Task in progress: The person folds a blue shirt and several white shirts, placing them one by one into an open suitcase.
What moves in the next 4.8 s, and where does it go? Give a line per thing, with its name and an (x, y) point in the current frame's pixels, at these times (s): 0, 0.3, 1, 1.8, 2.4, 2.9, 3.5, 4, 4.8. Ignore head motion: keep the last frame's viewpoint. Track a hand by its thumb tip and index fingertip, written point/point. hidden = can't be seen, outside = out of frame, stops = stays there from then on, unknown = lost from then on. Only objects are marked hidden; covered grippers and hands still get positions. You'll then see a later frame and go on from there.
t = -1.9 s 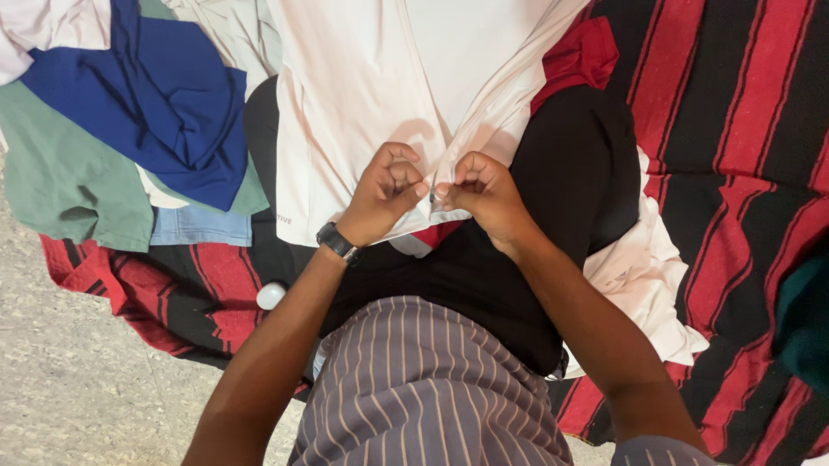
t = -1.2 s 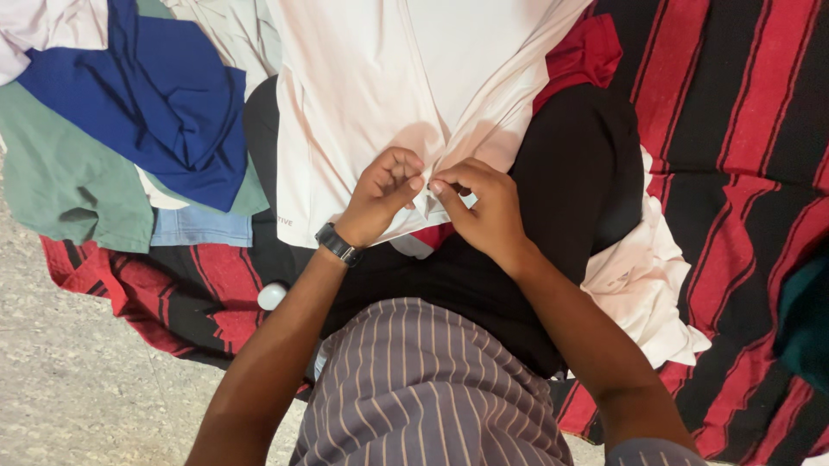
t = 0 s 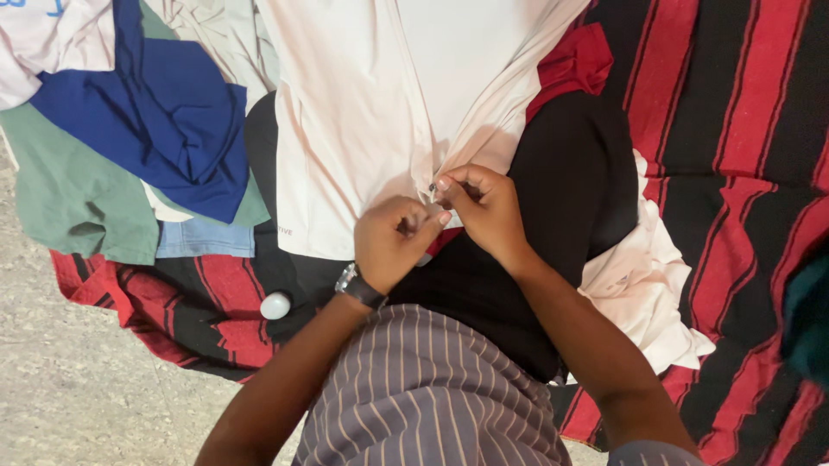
white zip-up hooded shirt: (408, 116) (402, 113) (404, 101) (401, 95) (398, 70) (408, 7) outside outside outside
left hand: (442, 215)/(421, 220) (426, 196)/(412, 213) (426, 197)/(412, 209) (411, 190)/(412, 196) (424, 186)/(408, 196) (402, 192)/(389, 213) (360, 174)/(332, 160) outside (432, 77)/(419, 77)
right hand: (443, 182)/(440, 184) (432, 189)/(433, 190) (433, 185)/(433, 185) (435, 183)/(440, 183) (440, 168)/(443, 165) (473, 94)/(476, 96) outside outside outside

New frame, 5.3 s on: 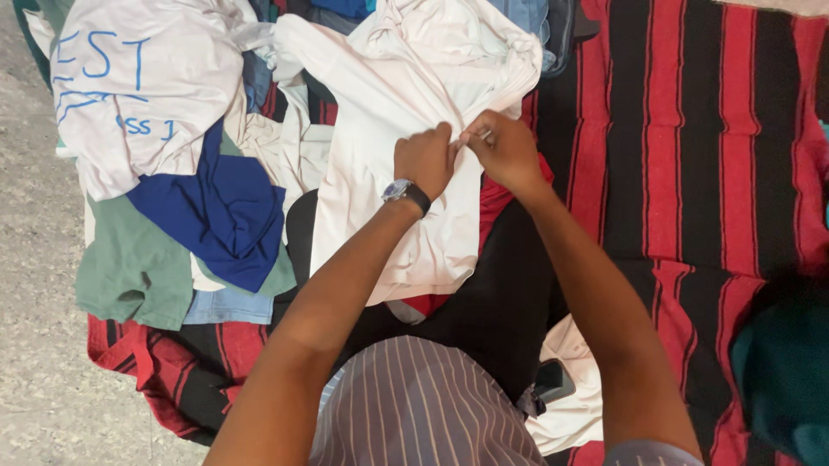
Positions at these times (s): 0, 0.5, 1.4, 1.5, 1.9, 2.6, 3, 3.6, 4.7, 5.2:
white zip-up hooded shirt: (412, 136) (412, 140) (427, 161) (431, 163) (436, 174) stops
smartphone: (551, 381) (551, 381) (557, 385) (560, 382) (564, 389) (564, 394) (566, 392) stops
left hand: (462, 140)/(446, 141) (437, 158)/(428, 156) (446, 121)/(436, 118) (449, 124)/(437, 120) (451, 131)/(439, 127) (453, 132)/(439, 129) (452, 134)/(438, 132) (450, 135)/(438, 133) stops
right hand: (466, 139)/(471, 137) (456, 116)/(463, 115) (554, 392)/(571, 407) (549, 390)/(572, 410) (552, 396)/(575, 420) (549, 423)/(558, 407) (545, 422)/(562, 402) (555, 417)/(559, 403) (548, 393)/(561, 398) (538, 411)/(551, 387)

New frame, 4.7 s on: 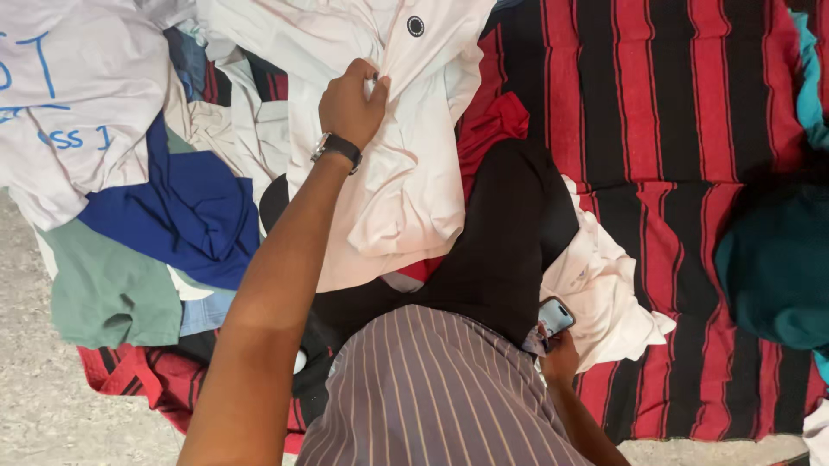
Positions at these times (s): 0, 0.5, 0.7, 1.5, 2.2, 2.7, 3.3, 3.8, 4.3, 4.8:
right hand: (538, 324)/(550, 326) (529, 342)/(539, 318) (531, 348)/(539, 320) (530, 348)/(541, 315) (531, 344)/(540, 319) (535, 346)/(541, 321) (534, 344)/(546, 315) (533, 344)/(548, 312) (533, 340)/(547, 317) (537, 350)/(543, 316)

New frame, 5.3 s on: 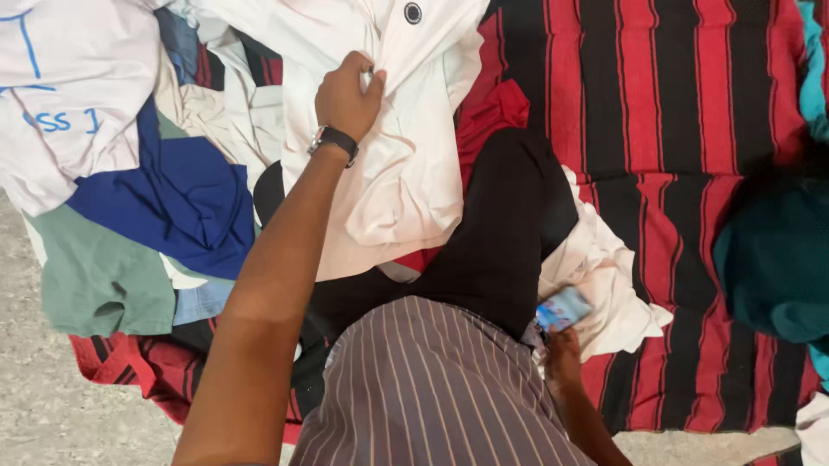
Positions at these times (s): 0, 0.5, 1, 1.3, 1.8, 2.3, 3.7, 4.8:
white zip-up hooded shirt: (382, 116) (380, 117) (380, 117) (379, 119) (378, 117) (376, 114) (348, 88) (342, 82)
smartphone: (561, 311) (578, 302) (579, 300) (581, 303) (578, 299) (574, 300) hidden hidden
left hand: (381, 71)/(367, 69) (380, 73)/(366, 69) (380, 75)/(365, 74) (379, 78)/(365, 76) (379, 75)/(364, 74) (377, 73)/(362, 71) (359, 69)/(344, 51) (353, 89)/(312, 57)
right hand: (551, 324)/(551, 312) (569, 315)/(574, 305) (583, 310)/(572, 305) (588, 307)/(575, 304) (589, 305)/(574, 302) (590, 309)/(573, 297) (368, 76)/(367, 50) (354, 7)/outside

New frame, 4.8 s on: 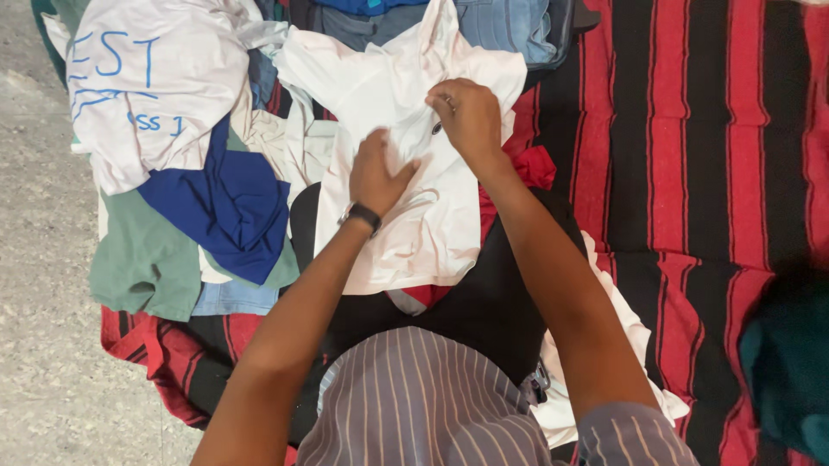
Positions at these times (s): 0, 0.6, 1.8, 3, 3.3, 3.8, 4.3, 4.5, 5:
white zip-up hooded shirt: (408, 155) (400, 150) (392, 160) (301, 238) (223, 230) (205, 237) (204, 184) (238, 119) (399, 127)
left hand: (416, 161)/(387, 133) (414, 142)/(405, 140) (371, 196)/(366, 185) (187, 195)/(243, 156) (142, 200)/(202, 155) (70, 216)/(131, 159) outside outside (238, 213)/(257, 193)
right hand: (429, 100)/(433, 94) (435, 96)/(433, 93) (453, 110)/(454, 103) (334, 455)/(316, 433) (338, 357)/(341, 349) (330, 279)/(341, 213) (500, 130)/(492, 104) (636, 47)/(635, 25) (643, 167)/(645, 139)

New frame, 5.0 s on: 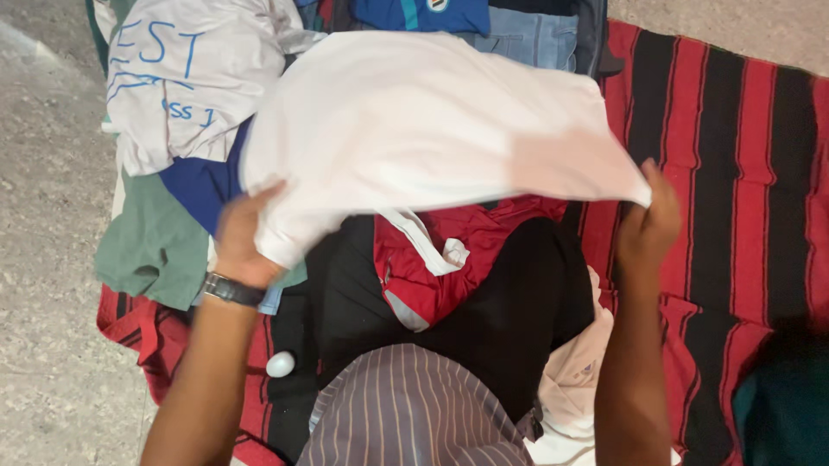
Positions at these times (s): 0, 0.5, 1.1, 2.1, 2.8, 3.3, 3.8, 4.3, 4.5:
white zip-up hooded shirt: (427, 136) (447, 181) (466, 166) (405, 264) (401, 263) (414, 266) (421, 275) (411, 250) (419, 240)
left hand: (275, 193)/(293, 179) (360, 298)/(368, 287) (340, 212)/(350, 209) (233, 286)/(227, 260) (288, 184)/(276, 171) (273, 247)/(256, 243) (320, 173)/(297, 187) (163, 56)/(198, 37) (55, 0)/outside
right hand: (647, 190)/(649, 164) (643, 224)/(626, 220) (642, 197)/(638, 203) (620, 312)/(617, 296) (510, 176)/(521, 176) (662, 211)/(653, 205) (674, 253)/(664, 258) (696, 234)/(701, 240) (692, 188)/(708, 195)

